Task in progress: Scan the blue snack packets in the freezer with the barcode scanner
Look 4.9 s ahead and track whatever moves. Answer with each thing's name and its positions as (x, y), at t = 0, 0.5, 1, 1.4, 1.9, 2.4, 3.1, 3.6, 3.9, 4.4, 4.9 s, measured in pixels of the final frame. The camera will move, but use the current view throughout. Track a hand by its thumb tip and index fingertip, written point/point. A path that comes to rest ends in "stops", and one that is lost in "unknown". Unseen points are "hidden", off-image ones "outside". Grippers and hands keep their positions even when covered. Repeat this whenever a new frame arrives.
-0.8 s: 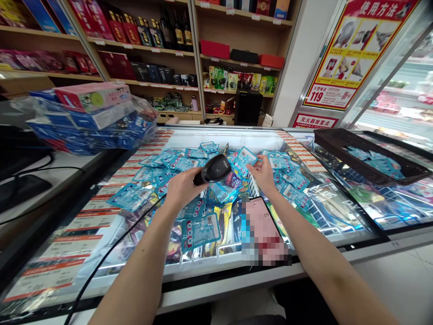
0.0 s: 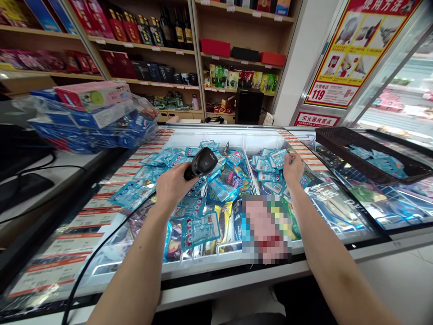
black barcode scanner: (202, 163) (197, 161) (202, 167) (204, 170) (195, 193) (200, 200) (225, 172) (226, 168) (230, 174) (234, 176) (237, 175)
blue snack packet: (201, 229) (201, 229) (201, 229) (201, 229) (201, 229) (219, 203) (238, 176) (245, 166) stops
left hand: (198, 176)/(193, 167) (194, 176)/(188, 167) (197, 180)/(194, 170) (197, 184)/(196, 171) (189, 211)/(183, 199) (194, 217)/(188, 205) (220, 183)/(214, 178) (222, 180)/(216, 176) (220, 185)/(220, 178) (225, 186)/(225, 176) (226, 186)/(228, 176)
right hand: (288, 156)/(290, 156) (270, 159)/(272, 157) (243, 180)/(241, 179) (240, 190)/(241, 182) (226, 225)/(221, 207) unknown

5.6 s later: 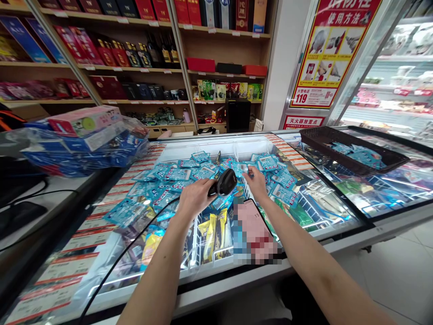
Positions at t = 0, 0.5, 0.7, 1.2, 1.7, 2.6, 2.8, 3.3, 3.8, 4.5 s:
black barcode scanner: (225, 182) (227, 182) (227, 183) (228, 183) (227, 181) (199, 179) (194, 177) (193, 176) (206, 181) (208, 181)
blue snack packet: (239, 171) (240, 170) (240, 170) (240, 170) (240, 171) (264, 164) stops
blue snack packet: hidden hidden hidden hidden hidden (210, 197) (210, 197) (210, 199) (224, 185) (231, 173)
left hand: (215, 192)/(217, 183) (216, 193)/(218, 182) (217, 193)/(219, 184) (217, 193)/(219, 183) (217, 193)/(219, 183) (192, 190)/(191, 182) (188, 189)/(186, 181) (188, 188)/(185, 181) (198, 191)/(198, 182) (200, 192)/(200, 182)
right hand: (245, 173)/(246, 169) (246, 173)/(245, 172) (245, 174)/(244, 172) (245, 174)/(244, 173) (245, 173)/(244, 170) (261, 167)/(267, 160) (251, 170)/(251, 164) (217, 199)/(213, 199) (231, 189)/(232, 179) (237, 177)/(237, 168)

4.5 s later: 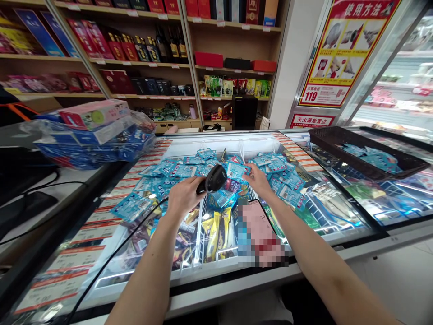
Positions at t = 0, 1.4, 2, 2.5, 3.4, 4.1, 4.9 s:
black barcode scanner: (214, 179) (226, 182) (225, 182) (225, 182) (213, 177) (203, 174) (194, 171)
blue snack packet: (237, 172) (241, 170) (240, 170) (241, 170) (247, 165) (278, 162) (273, 163)
left hand: (205, 190)/(206, 180) (216, 190)/(217, 182) (216, 191)/(216, 184) (216, 191)/(216, 184) (206, 188)/(205, 178) (198, 184)/(195, 178) (190, 182)/(186, 176)
right hand: (244, 176)/(244, 166) (251, 171)/(252, 159) (250, 172)/(251, 159) (250, 172)/(251, 159) (258, 167)/(260, 154) (282, 162)/(291, 156) (256, 167)/(253, 159)

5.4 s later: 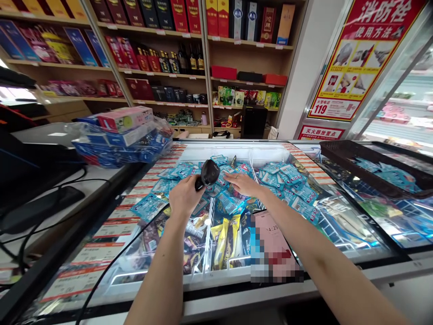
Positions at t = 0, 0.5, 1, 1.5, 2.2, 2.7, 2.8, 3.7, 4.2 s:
black barcode scanner: (208, 173) (220, 179) (222, 180) (233, 188) (238, 191) (239, 191) (239, 191) (232, 185) (229, 183)
blue snack packet: (225, 179) (241, 183) (240, 183) (256, 177) (257, 179) (257, 179) (257, 179) (280, 170) (285, 174)
left hand: (205, 185)/(200, 178) (213, 190)/(211, 182) (215, 191)/(214, 182) (224, 197)/(225, 188) (229, 199)/(230, 190) (229, 200)/(231, 190) (229, 200)/(231, 191) (224, 194)/(223, 186) (221, 192)/(219, 184)
right hand: (233, 185)/(223, 179) (241, 191)/(246, 177) (240, 189)/(247, 181) (267, 180)/(267, 173) (269, 181)/(267, 174) (268, 181)/(267, 174) (268, 181)/(267, 174) (291, 174)/(290, 165) (292, 177)/(293, 168)

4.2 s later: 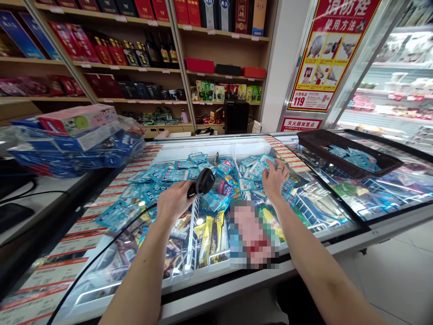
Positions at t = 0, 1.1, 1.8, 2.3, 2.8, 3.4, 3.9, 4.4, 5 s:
black barcode scanner: (204, 182) (188, 178) (169, 177) (168, 180) (173, 183) (175, 181) (178, 180) (191, 181) (217, 180)
blue snack packet: (198, 158) (198, 158) (198, 158) (198, 158) (195, 162) (200, 167) (206, 169) (223, 161) (239, 169)
left hand: (195, 193)/(194, 184) (181, 190)/(180, 182) (163, 190)/(160, 185) (162, 192)/(160, 185) (164, 195)/(163, 188) (168, 193)/(166, 187) (170, 193)/(168, 186) (181, 194)/(181, 185) (207, 189)/(207, 181)
right hand: (266, 170)/(268, 161) (252, 168)/(257, 159) (205, 167)/(204, 159) (190, 170)/(192, 162) (193, 167)/(196, 160) (197, 175)/(205, 174) (210, 173)/(213, 164) (229, 157)/(231, 159) (248, 166)/(247, 166)

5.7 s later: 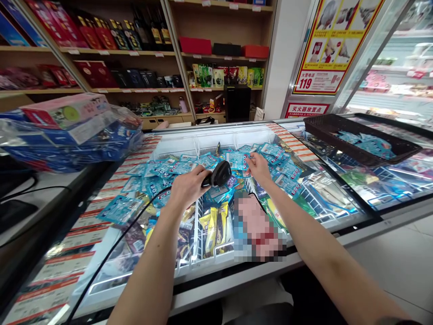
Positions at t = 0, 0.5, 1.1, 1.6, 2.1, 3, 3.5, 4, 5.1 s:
black barcode scanner: (219, 174) (219, 173) (199, 169) (197, 168) (200, 169) (214, 178) (213, 178) (208, 175) (197, 173)
blue snack packet: (237, 161) (239, 160) (253, 159) (255, 164) hidden hidden hidden hidden hidden
blue snack packet: hidden hidden (217, 176) (217, 175) (228, 167) (233, 165) (233, 165) (240, 157) (254, 163)
left hand: (210, 183)/(211, 174) (209, 183)/(209, 173) (193, 179)/(190, 170) (190, 180)/(187, 170) (193, 182)/(191, 172) (202, 187)/(204, 177) (202, 187)/(204, 178) (199, 185)/(199, 176) (190, 184)/(188, 175)
right hand: (247, 159)/(246, 157) (249, 157)/(248, 154) (248, 160)/(248, 153) (226, 183)/(222, 180) (235, 168)/(235, 166) (245, 162)/(241, 156) (245, 161)/(240, 156) (250, 159)/(247, 153) (225, 182)/(217, 177)

